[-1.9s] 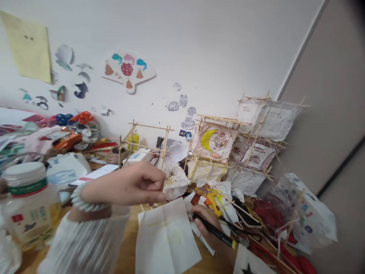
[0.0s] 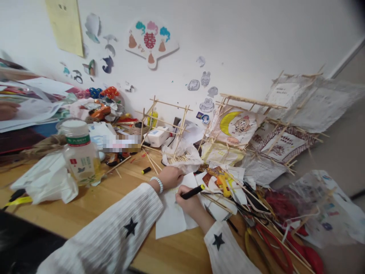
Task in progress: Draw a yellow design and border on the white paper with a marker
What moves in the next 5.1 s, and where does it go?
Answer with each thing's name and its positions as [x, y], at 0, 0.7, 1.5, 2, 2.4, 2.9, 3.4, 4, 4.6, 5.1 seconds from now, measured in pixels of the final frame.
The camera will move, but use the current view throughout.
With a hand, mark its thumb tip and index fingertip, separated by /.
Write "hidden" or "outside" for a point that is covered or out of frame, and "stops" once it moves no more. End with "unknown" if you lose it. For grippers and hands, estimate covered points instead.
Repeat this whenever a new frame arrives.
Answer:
black marker with yellow end: [190, 193] [199, 186] [198, 187] [194, 188] [194, 189] [199, 185] [202, 190] [188, 201] stops
left hand: [182, 175]/[179, 178] [183, 176]/[180, 177] [182, 176]/[179, 178] [182, 176]/[178, 178] [182, 177]/[179, 179] [182, 176]/[179, 179] [182, 181]/[180, 178] [183, 185]/[181, 179] stops
right hand: [179, 194]/[181, 198] [185, 187]/[186, 191] [183, 188]/[184, 192] [181, 190]/[183, 194] [182, 190]/[184, 194] [189, 187]/[191, 191] [184, 189]/[184, 192] [172, 202]/[172, 202] [174, 200]/[175, 202] [174, 203]/[176, 207]

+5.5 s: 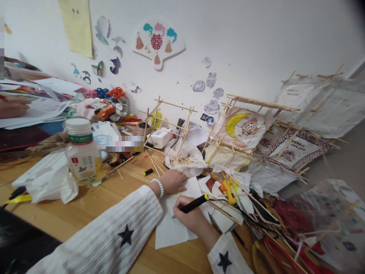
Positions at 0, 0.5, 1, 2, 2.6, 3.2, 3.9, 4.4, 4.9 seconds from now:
black marker with yellow end: [192, 205] [193, 201] [192, 202] [210, 198] [227, 198] [217, 195] [212, 199] [212, 201] [206, 210]
white paper with yellow drawing: [175, 218] [175, 218] [176, 218] [183, 201] [195, 186] [183, 203] [176, 218] [174, 207] [171, 214]
left hand: [185, 190]/[184, 183] [186, 190]/[184, 183] [185, 189]/[183, 183] [185, 170]/[183, 172] [187, 169]/[181, 170] [183, 165]/[184, 177] [183, 188]/[185, 191] [178, 181]/[183, 180] [166, 201]/[177, 195]
right hand: [177, 208]/[179, 212] [176, 207]/[181, 213] [178, 206]/[183, 212] [200, 181]/[198, 180] [217, 176]/[214, 175] [201, 182]/[199, 180] [203, 182]/[203, 177] [193, 196]/[192, 199] [187, 213]/[188, 215]

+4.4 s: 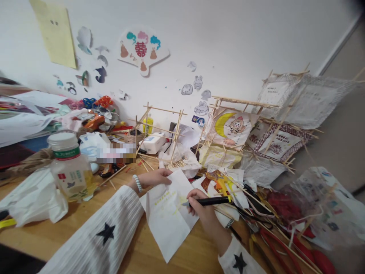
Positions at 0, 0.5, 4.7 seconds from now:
black marker with yellow end: [207, 202] [202, 211] [203, 215]
white paper with yellow drawing: [170, 212] [167, 219] [175, 213]
left hand: [173, 185]/[178, 184] [161, 208]/[172, 200] [162, 203]/[168, 199]
right hand: [188, 199]/[187, 202] [183, 217]/[184, 218] [185, 211]/[185, 215]

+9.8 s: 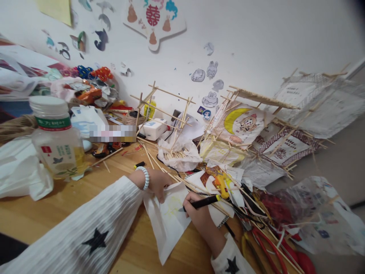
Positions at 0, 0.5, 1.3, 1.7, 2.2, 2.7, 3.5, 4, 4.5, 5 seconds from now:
black marker with yellow end: [201, 203] [200, 204] [202, 203] [202, 202] [201, 203] [202, 202] [199, 214] [198, 214] [201, 209] [203, 205]
right hand: [186, 202]/[186, 208] [186, 199]/[186, 206] [187, 198]/[187, 205] [188, 200]/[188, 205] [186, 197]/[186, 204] [187, 198]/[187, 205] [179, 211]/[179, 219] [180, 210]/[180, 217] [184, 205]/[185, 212] [188, 201]/[188, 208]

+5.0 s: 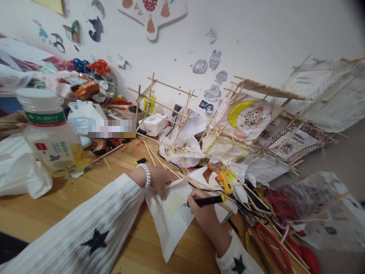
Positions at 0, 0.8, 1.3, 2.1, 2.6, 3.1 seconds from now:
black marker with yellow end: [206, 201] [208, 198] [201, 212] [200, 210] [202, 206] [204, 202]
right hand: [190, 197]/[191, 204] [194, 193]/[194, 199] [181, 210]/[181, 217] [182, 208]/[181, 214] [185, 204]/[185, 211] [190, 200]/[189, 206]

